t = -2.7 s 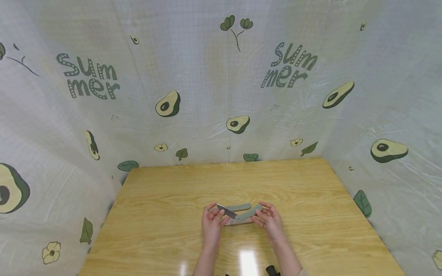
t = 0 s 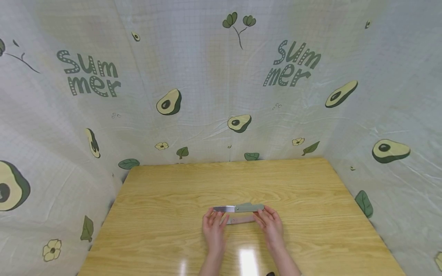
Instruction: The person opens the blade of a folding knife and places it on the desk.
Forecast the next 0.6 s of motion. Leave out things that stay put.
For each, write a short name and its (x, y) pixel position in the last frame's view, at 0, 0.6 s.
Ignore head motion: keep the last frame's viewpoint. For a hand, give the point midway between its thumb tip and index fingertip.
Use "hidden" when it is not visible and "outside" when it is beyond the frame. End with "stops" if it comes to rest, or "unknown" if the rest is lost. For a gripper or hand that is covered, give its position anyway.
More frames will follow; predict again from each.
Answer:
folding knife with gray-green handle: (238, 209) (236, 220)
left hand: (217, 213) (213, 226)
right hand: (264, 211) (262, 223)

